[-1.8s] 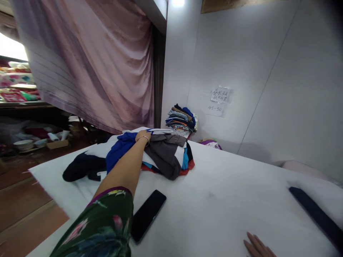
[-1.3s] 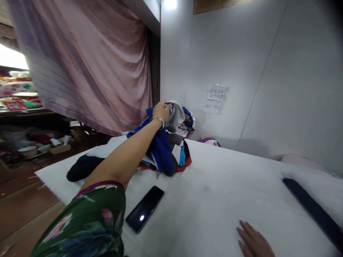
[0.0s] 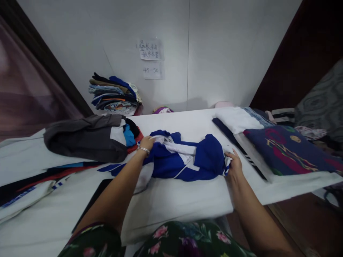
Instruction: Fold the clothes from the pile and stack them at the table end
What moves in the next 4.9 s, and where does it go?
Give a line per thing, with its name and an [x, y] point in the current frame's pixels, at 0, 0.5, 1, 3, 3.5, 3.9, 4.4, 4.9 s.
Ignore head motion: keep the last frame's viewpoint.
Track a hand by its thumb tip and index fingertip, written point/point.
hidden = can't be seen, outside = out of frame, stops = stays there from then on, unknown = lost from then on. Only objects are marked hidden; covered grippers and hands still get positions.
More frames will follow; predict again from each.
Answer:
blue and white zip jacket: [180, 157] [178, 166] [177, 166] [181, 164] [169, 140] [181, 159] [183, 161] [186, 160]
left hand: [154, 139]/[155, 140] [152, 151]/[149, 153] [172, 149]/[170, 147] [152, 132]/[151, 135] unknown
right hand: [226, 154]/[228, 146] [233, 152]/[233, 149] [211, 157]/[208, 156] [235, 155]/[235, 155] [308, 103]/[306, 96] [215, 118]/[215, 112] [206, 162]/[202, 160] [206, 162]/[202, 160]

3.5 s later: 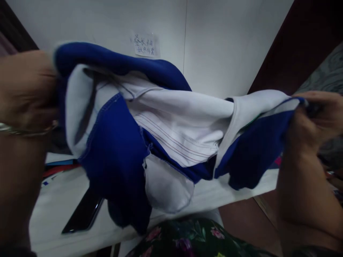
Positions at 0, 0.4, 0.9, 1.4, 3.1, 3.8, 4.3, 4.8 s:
blue and white zip jacket: [166, 136] [177, 156] [179, 158] [181, 157] [181, 156] [182, 157] [181, 161] [178, 163]
right hand: [290, 103]/[289, 97] [210, 116]/[210, 110] [201, 158]/[197, 157] [201, 158]/[197, 156] unknown

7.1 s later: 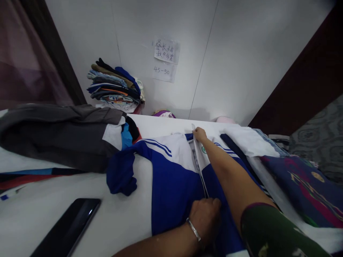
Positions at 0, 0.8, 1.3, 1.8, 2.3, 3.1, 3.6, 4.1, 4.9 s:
blue and white zip jacket: [188, 186] [187, 185] [187, 182] [188, 186] [191, 195] [190, 191] [192, 186] [187, 184] [193, 178]
left hand: [215, 214]/[219, 211] [214, 209]/[211, 208] [214, 208]/[211, 208] [215, 209]/[211, 208] [194, 166]/[193, 169] [175, 140]/[174, 141] [181, 122]/[179, 120] [203, 141]/[199, 137] unknown
right hand: [193, 133]/[194, 134] [223, 164]/[218, 158] [246, 172]/[248, 171] [248, 130]/[247, 125] [225, 170]/[222, 165] [246, 215]/[237, 207] [231, 224]/[221, 217] [208, 203]/[206, 181] [209, 204]/[206, 181]

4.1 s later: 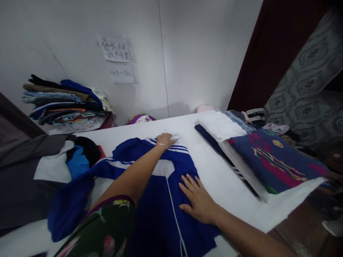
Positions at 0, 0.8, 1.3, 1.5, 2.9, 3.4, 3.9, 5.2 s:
blue and white zip jacket: [161, 193] [163, 186] [157, 202] [158, 202] [156, 201] [159, 199] [161, 209] [161, 209]

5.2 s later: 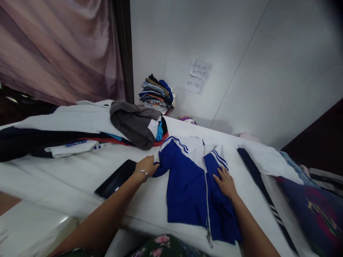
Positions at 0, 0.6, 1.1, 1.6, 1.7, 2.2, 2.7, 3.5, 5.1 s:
blue and white zip jacket: [196, 186] [195, 185] [195, 183] [195, 184] [194, 183] [191, 182] [186, 182] [208, 185] [211, 175]
left hand: [158, 163]/[154, 161] [137, 125]/[138, 121] [132, 110]/[136, 113] unknown

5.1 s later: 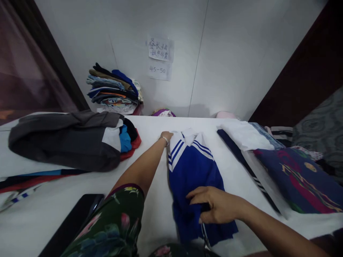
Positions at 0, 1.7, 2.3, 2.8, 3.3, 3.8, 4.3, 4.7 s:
blue and white zip jacket: [196, 178] [200, 185] [168, 196] [157, 196] [157, 198] [173, 194] [171, 196] [171, 196]
right hand: [200, 227]/[189, 215] [227, 196]/[228, 180] [187, 244]/[193, 197] [211, 151]/[213, 148] [200, 147]/[202, 147] [229, 163]/[232, 165] [200, 146]/[192, 138] [207, 151]/[204, 151]

